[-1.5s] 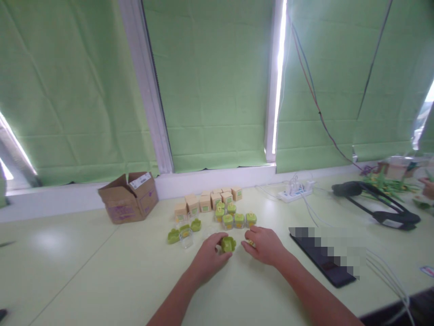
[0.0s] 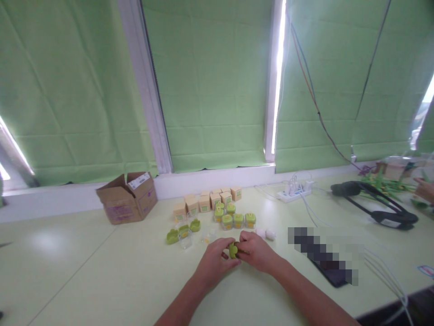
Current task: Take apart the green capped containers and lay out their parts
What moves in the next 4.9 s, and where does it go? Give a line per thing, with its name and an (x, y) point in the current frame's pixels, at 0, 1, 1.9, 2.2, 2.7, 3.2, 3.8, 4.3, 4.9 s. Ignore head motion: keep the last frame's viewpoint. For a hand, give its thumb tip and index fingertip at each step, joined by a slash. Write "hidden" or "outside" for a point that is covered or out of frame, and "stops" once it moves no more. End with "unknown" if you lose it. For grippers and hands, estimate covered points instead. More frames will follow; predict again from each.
green container lid: (233, 250) (232, 249) (233, 250) (234, 251) (232, 248) (227, 244) (220, 242) (210, 239) (209, 239)
small yellow plastic piece: hidden hidden hidden hidden hidden (248, 234) (249, 238) (252, 238) (250, 244)
left hand: (237, 263)/(237, 242) (237, 262)/(236, 240) (238, 264)/(236, 242) (238, 265)/(237, 244) (236, 262)/(236, 243) (227, 255)/(226, 242) (222, 250)/(219, 242) (213, 242)/(207, 242) (229, 255)/(229, 250)
right hand: (237, 253)/(238, 255) (235, 250)/(236, 251) (236, 252)/(238, 253) (237, 253)/(239, 253) (239, 251)/(239, 254) (249, 237)/(245, 236) (251, 240)/(249, 240) (251, 239)/(250, 240) (251, 232)/(254, 238)

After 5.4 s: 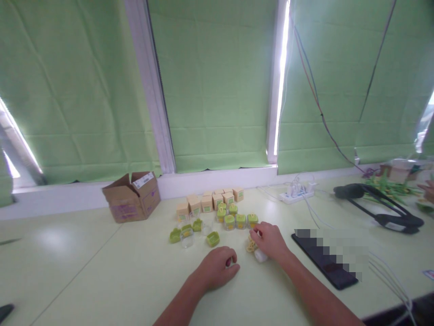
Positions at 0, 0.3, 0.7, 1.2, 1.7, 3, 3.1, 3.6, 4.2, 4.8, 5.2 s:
green container lid: (253, 218) (253, 218) (252, 219) (252, 219) (241, 222) (230, 251) (229, 251) (230, 251) (230, 248) stops
clear container cup: (252, 225) (252, 225) (252, 225) (252, 225) (240, 229) (226, 260) (226, 260) (226, 259) (225, 254) stops
left hand: (234, 268)/(235, 267) (234, 268)/(235, 266) (233, 268)/(235, 267) (234, 268)/(234, 266) (228, 247)/(227, 234) (231, 261)/(238, 244) (231, 263)/(237, 246) (231, 261)/(236, 249) (232, 259)/(236, 245) stops
right hand: (253, 230)/(257, 237) (254, 226)/(256, 226) (250, 229)/(254, 216) (254, 225)/(256, 218) (240, 232)/(242, 222) (230, 247)/(231, 250) (230, 247)/(234, 252) (230, 247)/(233, 252) (232, 244)/(236, 248) (233, 242)/(234, 244) (234, 242)/(233, 243)

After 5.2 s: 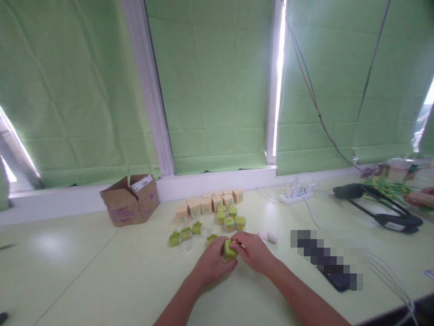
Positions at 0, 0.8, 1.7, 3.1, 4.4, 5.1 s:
green container lid: (230, 249) (235, 239) (237, 236) (237, 249) (235, 256) (228, 253)
clear container cup: (225, 257) (223, 253) (221, 247) hidden hidden hidden
pale pink cylindrical insert: hidden (230, 245) (233, 242) (233, 256) (229, 253) (234, 253)
left hand: (233, 261)/(234, 248) (230, 260)/(228, 242) (225, 255)/(223, 240) (231, 258)/(239, 239) (233, 265)/(228, 258) (229, 266)/(229, 257)
right hand: (234, 245)/(234, 246) (240, 232)/(241, 238) (242, 228)/(244, 236) (235, 238)/(237, 244) (238, 235)/(239, 244) (230, 266)/(228, 246)

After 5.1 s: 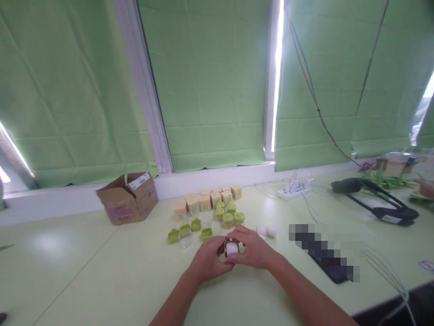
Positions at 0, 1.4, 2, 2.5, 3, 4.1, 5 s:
left hand: (228, 262)/(228, 253) (228, 244)/(233, 241) (227, 247)/(233, 242) (224, 250)/(230, 248) (223, 250)/(228, 250) (228, 254)/(235, 237) (224, 253)/(230, 236)
right hand: (228, 262)/(226, 242) (229, 254)/(229, 242) (232, 252)/(227, 242) (232, 255)/(228, 246) (231, 255)/(228, 244) (235, 249)/(231, 241) (234, 253)/(227, 239)

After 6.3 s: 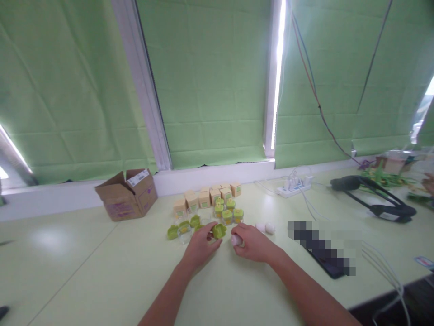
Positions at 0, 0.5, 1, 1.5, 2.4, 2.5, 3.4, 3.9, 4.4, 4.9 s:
green container lid: (219, 231) (220, 230) (220, 230) (224, 235) (227, 242) stops
pale pink cylindrical insert: (235, 240) (240, 251) (241, 253) stops
left hand: (219, 240)/(218, 224) (219, 239)/(220, 223) (219, 239)/(220, 223) (222, 245)/(225, 227) (230, 252)/(231, 234) stops
right hand: (239, 247)/(234, 239) (242, 259)/(239, 250) (234, 254)/(234, 242) (233, 239)/(230, 239) (232, 244)/(234, 244) (232, 243)/(234, 243) (233, 244)/(235, 244) (232, 244)/(236, 245) (232, 243)/(234, 244) (230, 242)/(231, 244)

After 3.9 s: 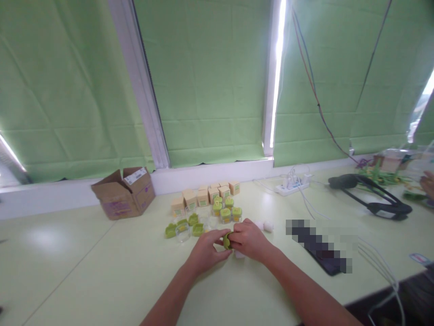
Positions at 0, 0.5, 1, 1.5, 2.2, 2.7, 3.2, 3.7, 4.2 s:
small yellow plastic piece: hidden hidden hidden hidden hidden (229, 236) (237, 225) (248, 236) (247, 239)
left hand: (228, 251)/(232, 232) (227, 251)/(233, 232) (226, 251)/(232, 231) (225, 251)/(231, 231) (225, 250)/(230, 231) (223, 248)/(227, 230) (222, 247)/(223, 230) (222, 248)/(223, 235) (223, 248)/(223, 236)
right hand: (230, 242)/(234, 243) (230, 241)/(232, 243) (229, 241)/(229, 242) (229, 242)/(231, 245) (229, 242)/(231, 242) (231, 237)/(233, 239) (240, 224)/(236, 225) (250, 227)/(250, 233) (248, 229)/(249, 231)

